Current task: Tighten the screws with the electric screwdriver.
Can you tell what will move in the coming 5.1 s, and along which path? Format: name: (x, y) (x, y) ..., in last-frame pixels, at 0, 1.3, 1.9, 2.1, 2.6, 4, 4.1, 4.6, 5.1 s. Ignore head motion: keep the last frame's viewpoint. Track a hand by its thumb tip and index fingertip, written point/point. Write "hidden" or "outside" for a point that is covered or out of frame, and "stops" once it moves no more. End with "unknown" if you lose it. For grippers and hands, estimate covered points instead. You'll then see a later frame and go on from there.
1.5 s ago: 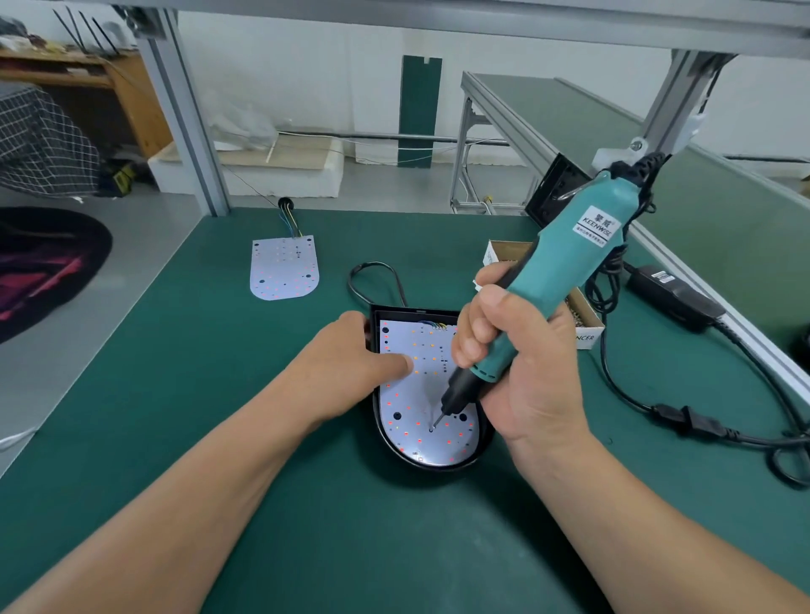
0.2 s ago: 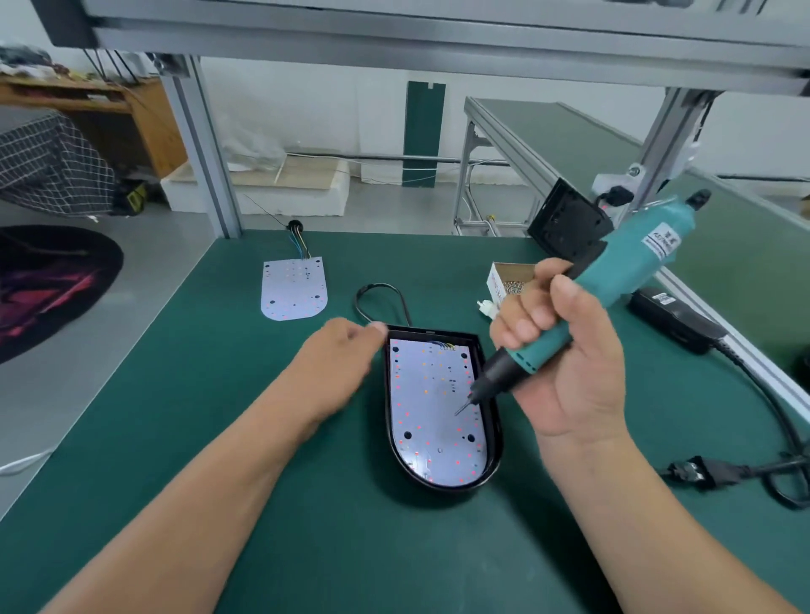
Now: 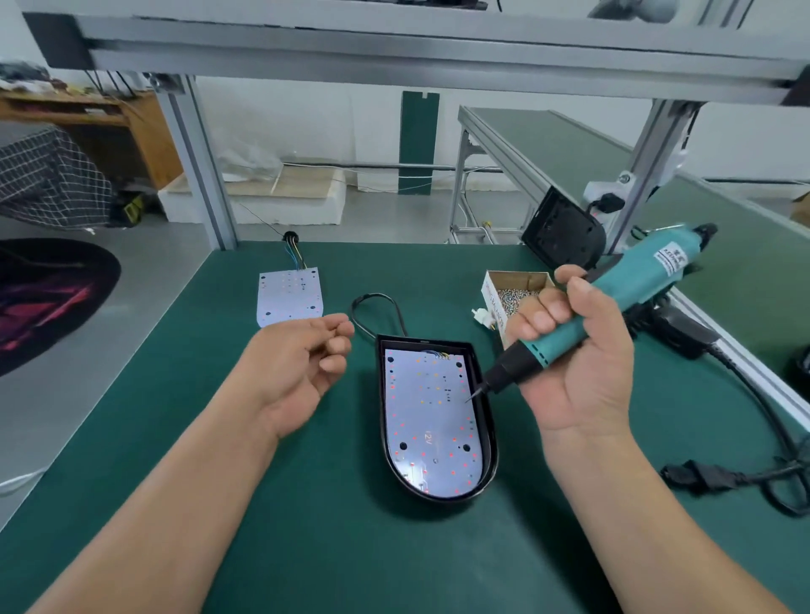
teal electric screwdriver: (597, 304) (620, 294) (620, 294) (618, 294) (622, 294) (590, 308) (591, 308) (600, 303) (582, 294)
small silver screw: hidden (457, 376) (458, 373) (463, 370) (457, 376) (458, 379) (454, 382) (472, 370) (467, 370)
left hand: (331, 346)/(349, 328) (445, 374)/(454, 372) (446, 375)/(450, 375) (444, 375)/(454, 366) (444, 382)/(456, 370) (434, 367)/(457, 350) (418, 357)/(443, 343) (407, 345)/(388, 347) (411, 374)/(392, 370)
right hand: (559, 284)/(559, 278) (590, 256)/(591, 250) (583, 257)/(586, 251) (582, 259)/(584, 251) (581, 258)/(584, 250) (559, 269)/(560, 278) (565, 269)/(566, 275) (562, 271)/(572, 278) (539, 273)/(547, 275)

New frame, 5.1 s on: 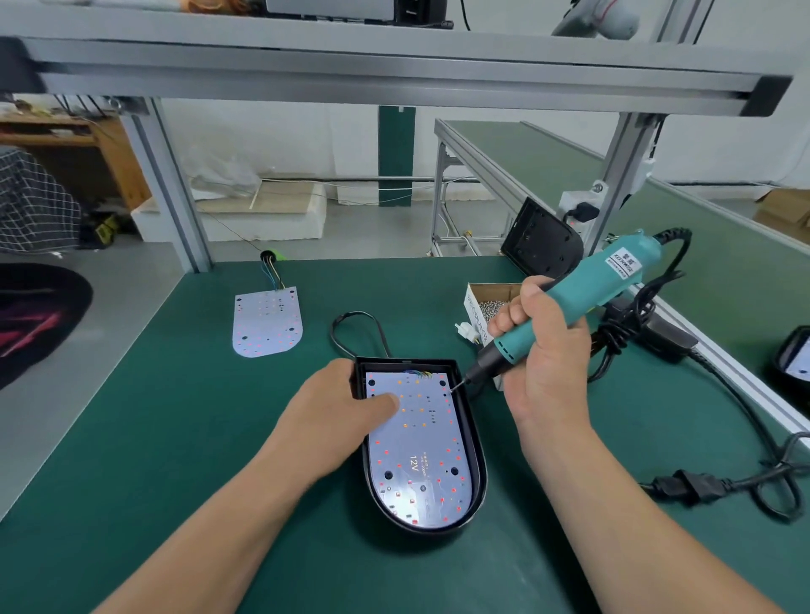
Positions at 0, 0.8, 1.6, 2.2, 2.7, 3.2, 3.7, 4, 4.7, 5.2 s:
teal electric screwdriver: (563, 308) (532, 288) (528, 288) (518, 289) (509, 286) (476, 285) (562, 267) (581, 299) (561, 300) (583, 291)
left hand: (394, 398)/(375, 393) (395, 401)/(385, 396) (393, 402)/(386, 393) (396, 391)/(369, 390) (412, 384)/(393, 385) (410, 385)/(387, 379) (409, 379)/(378, 395) (303, 347)/(320, 342) (348, 321)/(368, 332) (397, 345)/(412, 346)
right hand: (520, 287)/(528, 289) (471, 298)/(480, 293) (466, 301)/(476, 296) (460, 302)/(467, 292) (452, 301)/(458, 292) (420, 313)/(434, 316) (489, 275)/(498, 260) (542, 273)/(543, 271) (524, 278)/(528, 272) (548, 263)/(551, 255)

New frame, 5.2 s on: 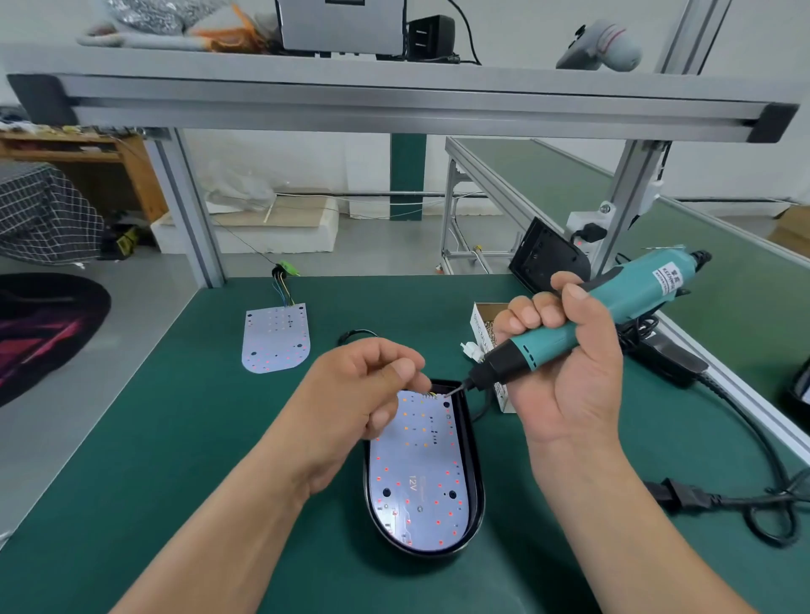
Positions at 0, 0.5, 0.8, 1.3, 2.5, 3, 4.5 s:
teal electric screwdriver: (585, 318) (595, 315) (591, 315) (594, 314) (582, 315) (576, 326) (498, 310)
small silver screw: (430, 391) (443, 386) (445, 388) (444, 388) (438, 389) (436, 392) (395, 411)
left hand: (401, 367)/(415, 368) (433, 395)/(439, 381) (431, 395)/(438, 382) (439, 398)/(437, 384) (430, 393)/(432, 382) (428, 398)/(439, 373) (405, 435)/(408, 394)
right hand: (550, 289)/(553, 281) (564, 282)/(568, 278) (559, 282)/(562, 277) (555, 283)/(555, 278) (541, 284)/(539, 284) (550, 288)/(546, 297) (439, 312)/(449, 304)

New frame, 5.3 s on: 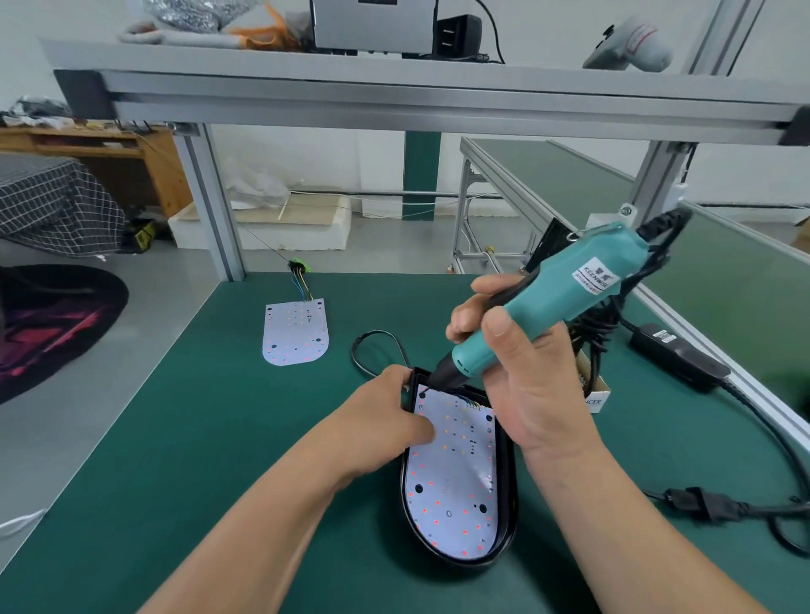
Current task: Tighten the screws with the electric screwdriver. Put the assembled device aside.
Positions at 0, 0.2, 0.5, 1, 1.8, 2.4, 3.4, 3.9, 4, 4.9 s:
teal electric screwdriver: (539, 304) (593, 303) (634, 348) (651, 389) (656, 396) stops
assembled black casing with LED board: (456, 466) (447, 449) (434, 438) (427, 433) (416, 416) (433, 369) outside outside outside outside
left hand: (427, 431)/(431, 392) (413, 417)/(419, 385) (396, 405)/(411, 382) (394, 397)/(408, 390) (380, 390)/(384, 391) (388, 346)/(394, 360) (384, 403)/(402, 382) (395, 382)/(404, 368) (395, 376)/(403, 367) (406, 371)/(409, 385)
right hand: (489, 309)/(476, 289) (561, 273)/(536, 280) (605, 324)/(609, 331) (626, 372)/(645, 388) (475, 397)/(475, 385) (473, 367)/(455, 339) outside outside outside (659, 291)/(650, 283)

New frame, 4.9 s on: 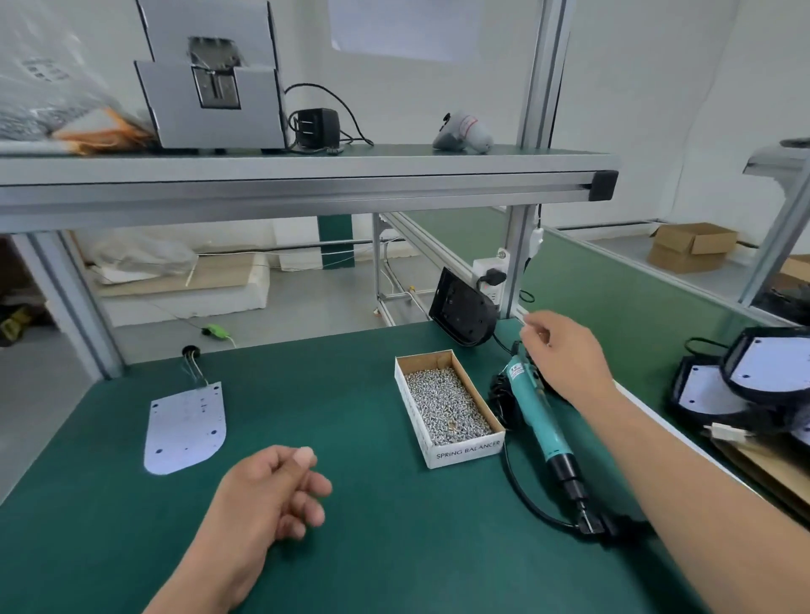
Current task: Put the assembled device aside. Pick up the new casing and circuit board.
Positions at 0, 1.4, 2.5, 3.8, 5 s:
empty black casing: (463, 308) (379, 463) (390, 507) stops
white LED circuit board with cable: (185, 428) (185, 428) (185, 428) (239, 424) (103, 407)
left hand: (307, 454)/(313, 467) (241, 471)/(255, 480) (155, 453)/(162, 476) (205, 417)/(228, 410) (99, 407)/(105, 412)
right hand: (531, 329)/(525, 321) (421, 472)/(413, 420) (225, 370)/(239, 382) (275, 312)/(270, 326) (349, 394)/(351, 394)

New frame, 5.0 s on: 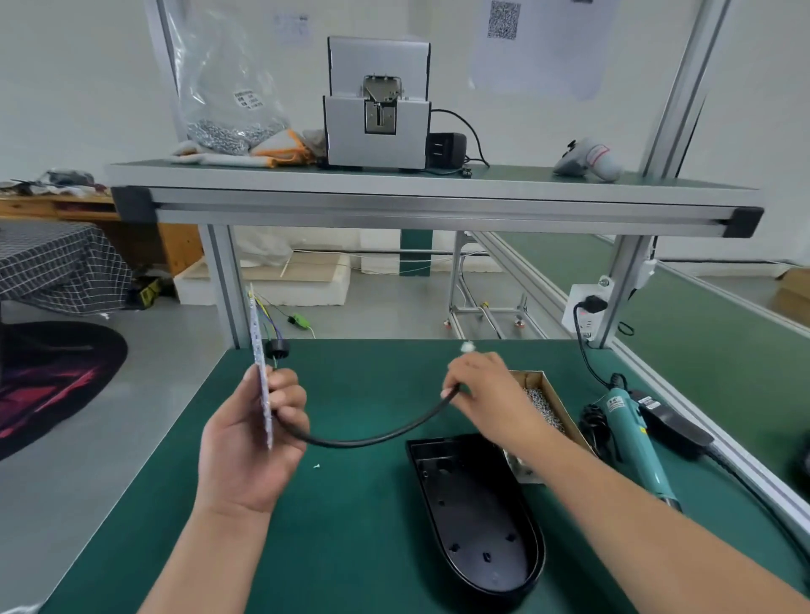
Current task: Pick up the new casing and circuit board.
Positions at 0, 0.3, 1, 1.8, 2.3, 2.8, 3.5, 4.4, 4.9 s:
empty black casing: (476, 516) (476, 516) (476, 516) (476, 516) (476, 516) (476, 500) (493, 519) (497, 469) (514, 441)
white LED circuit board with cable: (261, 370) (316, 384) (403, 430) (424, 427) (422, 426) (419, 422) (427, 425) (419, 435) (397, 421)
left hand: (267, 368)/(270, 373) (315, 385)/(326, 388) (389, 422)/(404, 423) (407, 408)/(409, 398) (407, 410)/(407, 399) (405, 411)/(409, 396) (414, 409)/(419, 396) (405, 407)/(420, 406) (380, 400)/(403, 385)
right hand: (444, 396)/(446, 396) (504, 371)/(498, 360) (505, 417)/(496, 410) (492, 423)/(485, 420) (486, 416)/(480, 418) (482, 419)/(477, 419) (460, 441)/(475, 425) (505, 417)/(502, 375) (546, 410)/(544, 366)

